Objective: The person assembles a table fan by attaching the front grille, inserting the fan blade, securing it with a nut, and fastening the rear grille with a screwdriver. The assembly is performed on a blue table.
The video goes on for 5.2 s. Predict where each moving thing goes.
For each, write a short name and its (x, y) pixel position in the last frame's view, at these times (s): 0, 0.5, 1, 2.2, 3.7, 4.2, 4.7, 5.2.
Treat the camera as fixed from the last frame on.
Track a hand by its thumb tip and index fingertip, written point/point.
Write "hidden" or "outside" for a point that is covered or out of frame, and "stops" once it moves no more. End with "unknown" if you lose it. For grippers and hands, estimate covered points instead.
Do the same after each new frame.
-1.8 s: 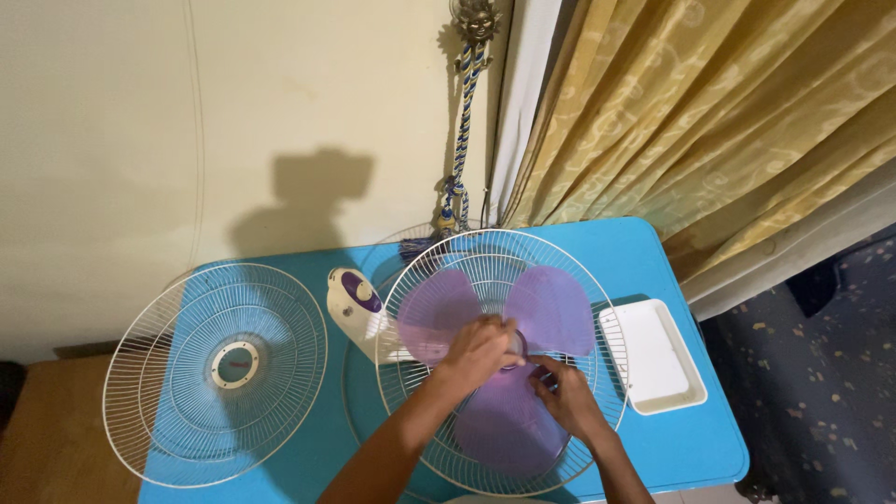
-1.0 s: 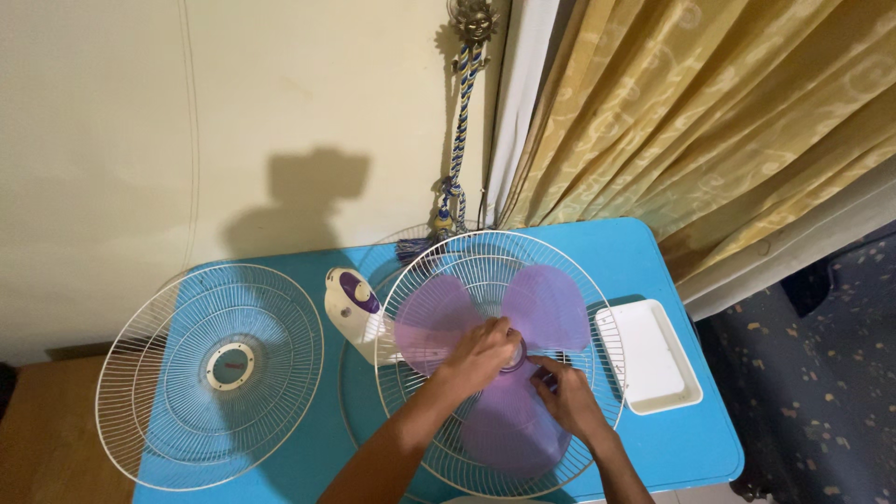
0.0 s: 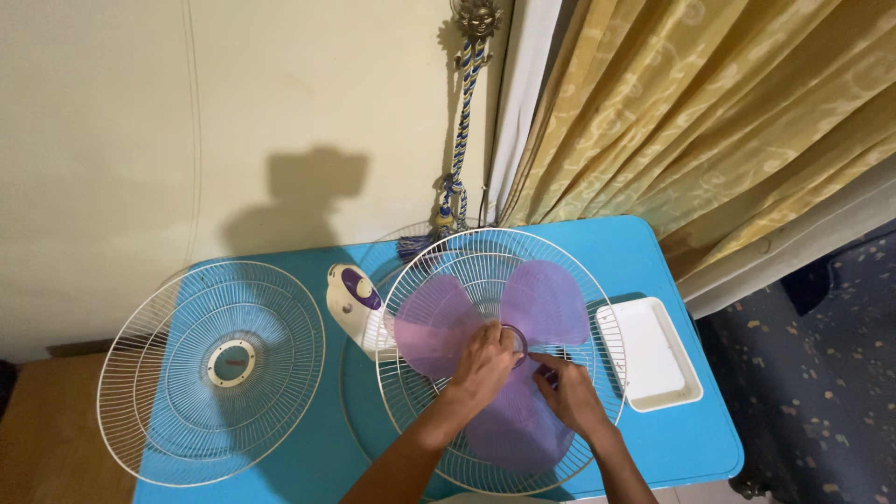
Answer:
white plastic fan guard rim ring: (343, 378) (343, 378) (343, 378) (343, 378) (365, 443) (345, 430) (344, 415) (410, 388)
left hand: (518, 355)/(504, 332) (504, 362)/(493, 338) (493, 369)/(480, 345) (409, 380)/(397, 361) (362, 444)/(363, 416) (340, 401)/(333, 371) (328, 355)/(323, 332) (392, 311)/(376, 278)
right hand: (537, 378)/(531, 354) (530, 380)/(532, 349) (533, 375)/(536, 345) (516, 379)/(517, 350) (385, 464)/(383, 453) (356, 461)/(356, 444) (358, 453)/(361, 434) (434, 449)/(436, 417)

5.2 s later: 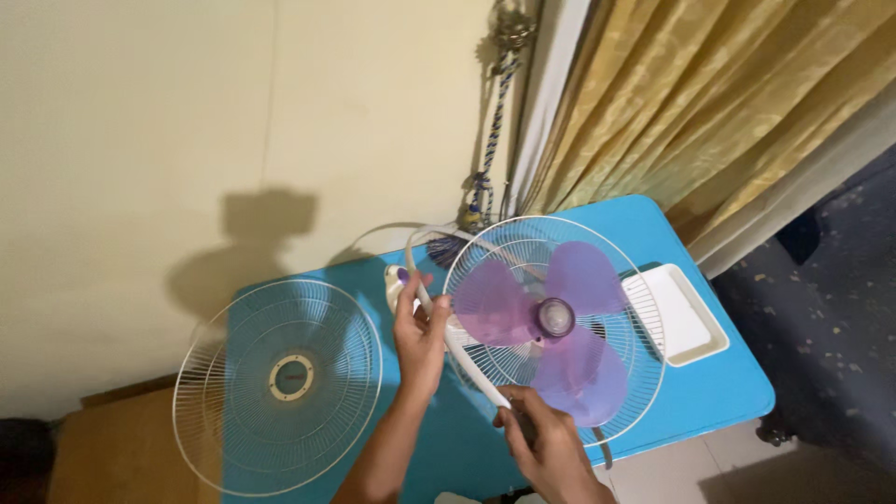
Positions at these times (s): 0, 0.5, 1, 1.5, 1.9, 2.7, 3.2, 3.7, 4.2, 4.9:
white plastic fan guard rim ring: (470, 368) (520, 351) (509, 370) (408, 391) (437, 201) (554, 276) (540, 272) (526, 236) (509, 278) (391, 363)
left hand: (445, 300)/(422, 273) (465, 257)/(438, 246) (430, 242)/(416, 233) (385, 248)/(388, 248) (411, 246)/(398, 231) (508, 254)/(524, 222) (501, 245)/(503, 233) (471, 228)/(479, 205) (466, 273)/(469, 247) (381, 391)/(345, 334)
right hand: (506, 417)/(500, 389) (590, 424)/(579, 396) (609, 438)/(598, 422) (572, 443)/(560, 433) (556, 437)/(542, 428) (535, 432)/(520, 421) (520, 425)/(504, 414) (518, 354)/(514, 339) (498, 285)/(497, 222) (523, 341)/(493, 292)

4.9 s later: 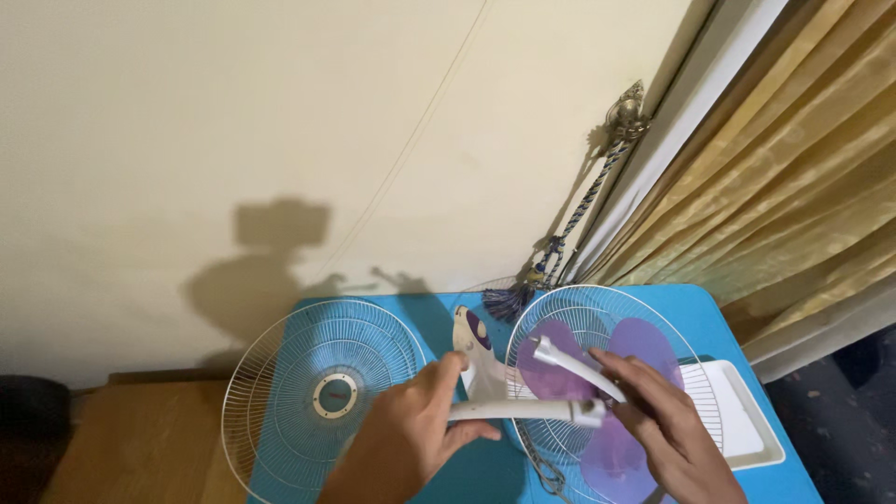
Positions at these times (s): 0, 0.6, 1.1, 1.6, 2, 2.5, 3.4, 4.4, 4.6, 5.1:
white plastic fan guard rim ring: (518, 409) (509, 428) (526, 441) (539, 456) (596, 455) (495, 412) (703, 287) outside outside (859, 335)
left hand: (492, 431)/(464, 370) (462, 461)/(454, 418) (473, 470)/(468, 424) (485, 483)/(485, 436) (538, 479)/(567, 432) (634, 492)/(657, 461) (895, 489)/outside (863, 454)/(875, 424) (821, 422)/(832, 400) (754, 387)/(770, 376)
right hand: (620, 411)/(595, 358) (670, 454)/(627, 398) (657, 487)/(625, 445) (664, 502)/(629, 461) outside/(628, 459) (680, 485)/(674, 465) outside/(819, 489) (844, 457)/(873, 437) (828, 438)/(849, 418) (779, 433)/(819, 418)

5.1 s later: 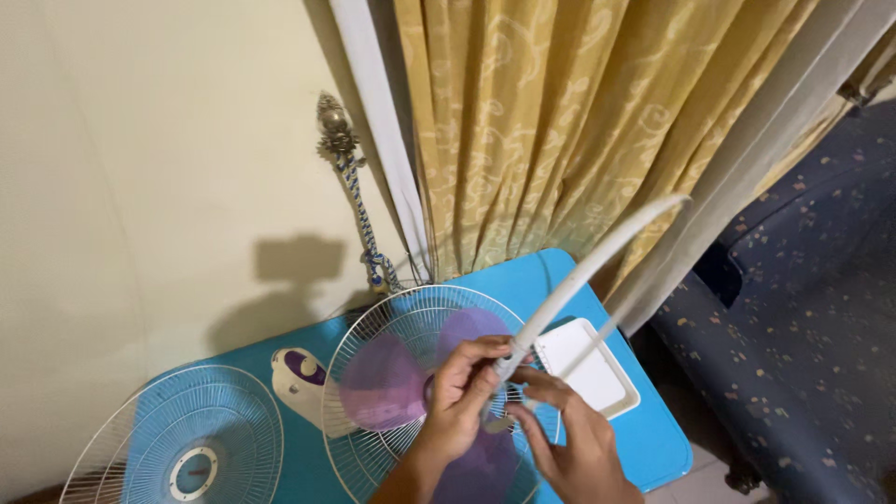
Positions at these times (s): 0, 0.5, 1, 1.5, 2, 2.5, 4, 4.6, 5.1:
white plastic fan guard rim ring: (571, 286) (559, 270) (571, 281) (583, 281) (576, 282) (579, 279) (537, 282) (482, 286) (361, 361)
left hand: (494, 368)/(506, 352) (458, 389)/(466, 374) (485, 390)/(500, 378) (491, 389)/(509, 374) (489, 380)/(507, 357) (487, 380)/(508, 358) (468, 378)/(482, 355) (449, 425)/(442, 395) (367, 487)/(347, 445)
right hand: (511, 412)/(531, 388) (564, 409)/(566, 401) (562, 362)/(559, 354) (542, 359)/(540, 348) (554, 364)/(556, 359) (581, 342)/(582, 340) (501, 369)/(499, 359) (480, 392)/(476, 382) (398, 426)/(387, 425)

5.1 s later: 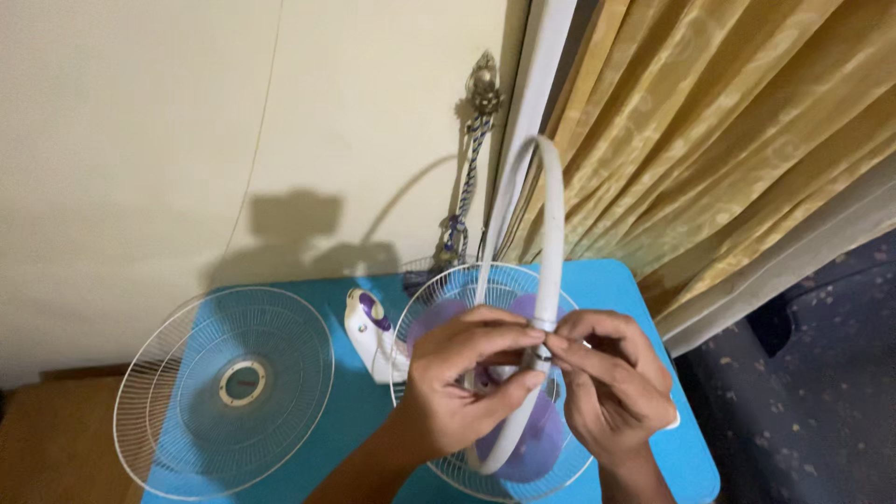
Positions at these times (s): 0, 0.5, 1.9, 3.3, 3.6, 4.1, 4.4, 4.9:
white plastic fan guard rim ring: (550, 273) (502, 283) (543, 241) (540, 202) (550, 200) (505, 264) (444, 272) (419, 265)
red and white handled screwdriver: hidden hidden hidden (639, 414) (643, 407) (603, 419) (581, 381) (513, 310)
left hand: (537, 376)/(538, 333) (530, 381)/(518, 340) (601, 378)/(617, 356) (596, 364)/(615, 344) (603, 360)/(619, 336) (545, 337)/(536, 307) (479, 331)/(457, 302) (459, 344)/(430, 315)
right hand: (557, 340)/(558, 333) (559, 378)/(562, 347) (508, 438)/(512, 424) (628, 450)/(634, 435) (629, 446)/(633, 393) (604, 447)/(601, 416) (569, 407)/(580, 388) (484, 353)/(485, 320)

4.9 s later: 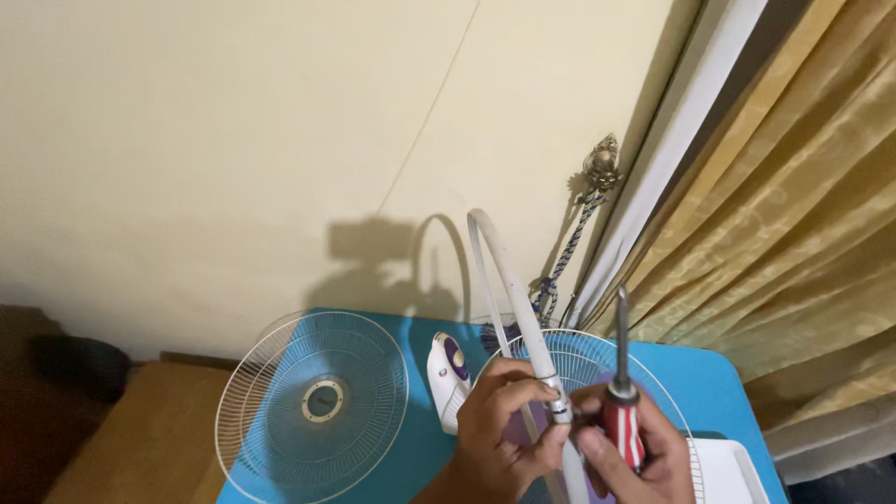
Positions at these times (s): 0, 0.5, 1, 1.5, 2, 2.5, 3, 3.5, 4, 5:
white plastic fan guard rim ring: (532, 333) (494, 321) (458, 313) (393, 310) (340, 300) (338, 301) (330, 307) (315, 322) (298, 332) (287, 340)
red and white handled screwdriver: (622, 399) (569, 380) (529, 379) (476, 358) (522, 400) (528, 396) (522, 396) (518, 397) (540, 394) (552, 402)
left hand: (568, 425)/(546, 390) (499, 404)/(486, 373) (453, 401)/(446, 366) (407, 375)/(388, 345) (377, 341)/(356, 316) (390, 347)/(368, 324) (388, 348)/(366, 329) (382, 357)/(361, 344) (369, 366)/(350, 354) (376, 377)/(354, 367)
right hand: (583, 438)/(588, 402) (530, 420)/(537, 380) (485, 406)/(495, 370) (437, 390)/(443, 347) (521, 418)/(536, 383) (536, 421)/(536, 384) (525, 412)/(534, 385) (528, 408)/(530, 386) (566, 392)/(571, 382) (571, 416)/(571, 389)

